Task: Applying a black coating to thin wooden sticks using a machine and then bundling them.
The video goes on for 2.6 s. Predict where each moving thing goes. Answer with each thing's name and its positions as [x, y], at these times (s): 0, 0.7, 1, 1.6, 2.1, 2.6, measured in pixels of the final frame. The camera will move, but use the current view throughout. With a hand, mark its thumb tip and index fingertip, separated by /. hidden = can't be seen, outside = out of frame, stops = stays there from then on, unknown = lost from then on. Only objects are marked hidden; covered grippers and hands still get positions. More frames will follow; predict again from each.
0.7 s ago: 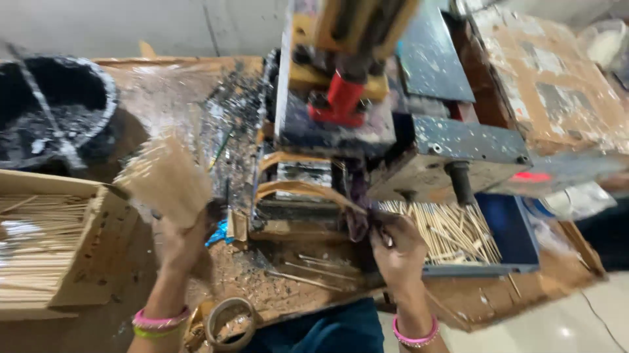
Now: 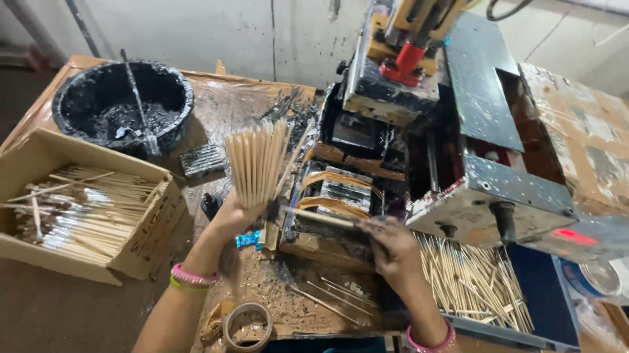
bundle of wooden sticks: [257, 165] [270, 141] [240, 169] [293, 225] [271, 140] [272, 145]
thin wooden stick: [322, 218] [323, 186] [340, 211] hidden hidden hidden
thin wooden stick: hidden hidden hidden [337, 262] [332, 188] [335, 188]
left hand: [267, 203]/[272, 195] [284, 178]/[288, 175] [262, 196]/[263, 192] [285, 256]/[293, 245] [288, 176]/[291, 173] [287, 181]/[292, 175]
right hand: [372, 241]/[363, 221] [376, 216]/[375, 204] [391, 243]/[389, 226] [381, 268]/[380, 257] [376, 219]/[369, 199] [375, 213]/[375, 202]

